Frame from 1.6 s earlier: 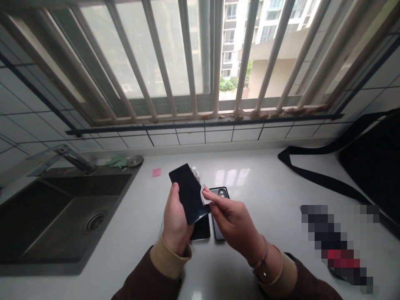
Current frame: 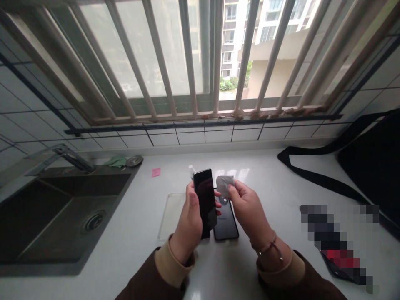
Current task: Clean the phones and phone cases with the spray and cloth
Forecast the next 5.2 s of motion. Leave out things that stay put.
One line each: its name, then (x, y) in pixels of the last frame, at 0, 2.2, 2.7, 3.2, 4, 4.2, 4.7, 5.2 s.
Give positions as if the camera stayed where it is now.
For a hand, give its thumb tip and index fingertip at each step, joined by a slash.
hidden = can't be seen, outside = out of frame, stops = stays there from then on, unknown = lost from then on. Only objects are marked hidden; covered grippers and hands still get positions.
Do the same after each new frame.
gray phone with barcode sticker: (206, 200) (209, 208) (207, 202) (202, 206) (203, 208) (207, 216) (210, 212) (194, 198)
small gray cleaning cloth: (224, 185) (207, 196) (215, 188) (205, 196) (196, 198) (203, 185) (218, 179) (196, 207)
left hand: (192, 191)/(207, 185) (209, 192)/(210, 180) (198, 184)/(208, 179) (191, 186)/(207, 183) (196, 186)/(211, 184) (202, 186)/(214, 179) (205, 187)/(211, 180) (184, 183)/(202, 183)
right hand: (225, 186)/(220, 189) (220, 210)/(204, 201) (223, 196)/(210, 184) (216, 204)/(200, 192) (196, 227)/(192, 194) (204, 211)/(199, 185) (219, 196)/(214, 177) (197, 232)/(186, 214)

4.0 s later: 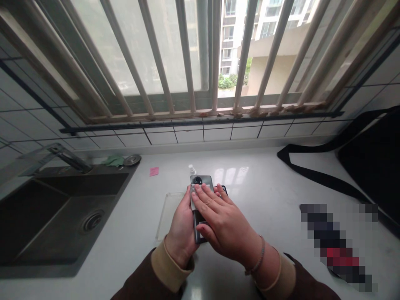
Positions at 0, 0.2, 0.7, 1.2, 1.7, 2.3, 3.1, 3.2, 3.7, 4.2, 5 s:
gray phone with barcode sticker: (201, 208) (206, 217) (209, 213) (192, 198) (183, 198) (192, 198) (207, 207) (209, 210) (220, 216) (201, 198) (195, 191)
small gray cleaning cloth: (194, 198) (201, 185) (217, 179) (194, 208) (195, 214) (200, 206) (211, 190) (213, 189) (222, 174) (203, 194) (223, 208)
left hand: (194, 186)/(209, 184) (200, 186)/(213, 179) (204, 188)/(210, 180) (183, 183)/(201, 183) (168, 185)/(188, 175) (180, 183)/(199, 177) (197, 186)/(217, 183) (201, 188)/(218, 183) (220, 202)/(219, 183) (199, 186)/(193, 173) (196, 184)/(184, 169)
right hand: (194, 228)/(190, 195) (202, 212)/(197, 185) (218, 196)/(212, 176) (195, 234)/(183, 215) (202, 236)/(192, 236) (211, 218)/(200, 217) (212, 203)/(210, 180) (212, 201)/(211, 178) (226, 193)/(223, 173) (210, 210)/(199, 193) (223, 188)/(214, 194)

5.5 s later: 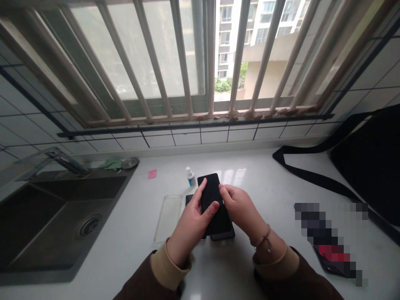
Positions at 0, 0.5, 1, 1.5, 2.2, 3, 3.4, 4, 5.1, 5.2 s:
gray phone with barcode sticker: (214, 205) (236, 198) (246, 205) (244, 208) (244, 209) (242, 199) stops
small gray cleaning cloth: hidden hidden hidden hidden hidden (235, 182) (209, 176) (214, 176) (199, 199) (199, 200)
left hand: (217, 202)/(207, 180) (211, 199)/(208, 187) (214, 200)/(211, 192) (215, 202)/(213, 195) (175, 191)/(173, 188) (180, 199)/(169, 194) (180, 199)/(169, 195) (177, 191)/(170, 188) (202, 199)/(199, 194) (204, 200)/(200, 195)
right hand: (219, 185)/(220, 201) (240, 181)/(241, 193) (247, 188)/(250, 199) (248, 193)/(250, 202) (246, 201)/(247, 204) (233, 174)/(235, 171) (209, 174)/(212, 167) (216, 170)/(214, 164) (206, 200)/(208, 200) (207, 200)/(208, 201)

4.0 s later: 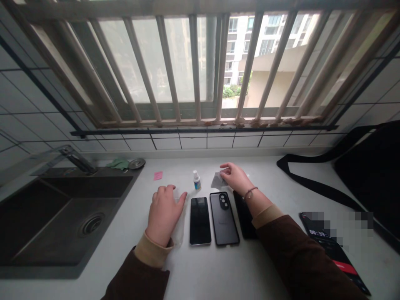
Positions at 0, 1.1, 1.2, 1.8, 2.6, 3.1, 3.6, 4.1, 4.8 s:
small gray cleaning cloth: (219, 180) (207, 202) (207, 203) (211, 209) (208, 212) (212, 214) (212, 213) (213, 213) (213, 206)
left hand: (184, 193)/(177, 190) (211, 202)/(207, 197) (212, 203)/(208, 198) (211, 201)/(210, 204) (209, 199)/(207, 207) (211, 203)/(210, 210) (213, 203)/(212, 210) (215, 208)/(213, 205) (210, 201)/(211, 203)
right hand: (222, 174)/(220, 169) (214, 203)/(216, 204) (215, 203)/(215, 205) (215, 204)/(215, 204) (215, 206)/(214, 210) (215, 205)/(211, 204) (216, 205)/(215, 206) (214, 204)/(214, 203) (214, 205)/(214, 200)

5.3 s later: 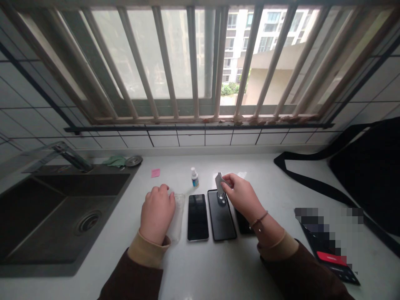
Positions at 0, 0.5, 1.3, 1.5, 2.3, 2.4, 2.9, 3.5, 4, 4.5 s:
small gray cleaning cloth: (221, 185) (213, 180) stops
black-screen phone with silver edge: (198, 217) (198, 217) (198, 217) (188, 222) (203, 219) (205, 217) (209, 215) (215, 212) (219, 222) (214, 209)
clear phone case: (177, 217) (177, 217) (173, 215) (173, 215) (193, 218) (196, 217) (197, 220) (210, 215) (215, 224) (209, 211)
left hand: (172, 193)/(169, 192) (167, 199)/(166, 200) (158, 198)/(164, 197) (158, 198)/(162, 196) (192, 196)/(192, 194) (195, 197)/(195, 194) (203, 200)/(206, 200) (202, 195)/(209, 197) (205, 199)/(211, 206) (197, 190)/(202, 196)
right hand: (222, 184)/(221, 182) (218, 179)/(218, 174) (201, 253)/(185, 199) (199, 251)/(183, 204) (210, 251)/(199, 202) (211, 250)/(200, 201) (212, 253)/(197, 204) (221, 183)/(214, 189) (215, 186)/(213, 204) (216, 186)/(210, 209)

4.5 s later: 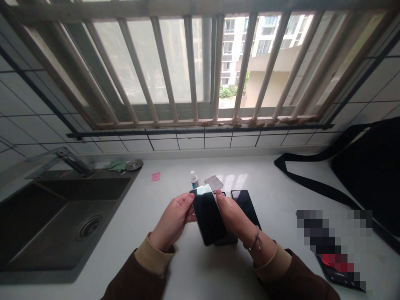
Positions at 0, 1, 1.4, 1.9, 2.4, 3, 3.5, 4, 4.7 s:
black-screen phone with silver edge: (209, 215) (194, 201) (193, 194) (190, 200) (186, 211) (191, 222) (194, 226) (191, 232) (191, 232)
clear phone case: (209, 215) (194, 201) (193, 194) (190, 200) (187, 211) (191, 222) (194, 226) (191, 232) (191, 232)
black phone case: (226, 238) (226, 238) (226, 238) (226, 238) (226, 238) (226, 238) (224, 219) (215, 215) (216, 235)
left hand: (197, 194)/(201, 199) (175, 184)/(178, 190) (174, 183)/(179, 185) (180, 184)/(181, 186) (191, 194)/(181, 190) (197, 203)/(189, 196) (198, 205)/(192, 198) (196, 204)/(192, 200) (198, 222)/(213, 196)
right hand: (215, 190)/(210, 213) (217, 192)/(218, 219) (205, 202)/(217, 220) (199, 216)/(209, 222) (204, 211)/(212, 218) (216, 199)/(220, 206) (227, 200)/(230, 203) (221, 193)/(221, 198) (208, 204)/(206, 209)

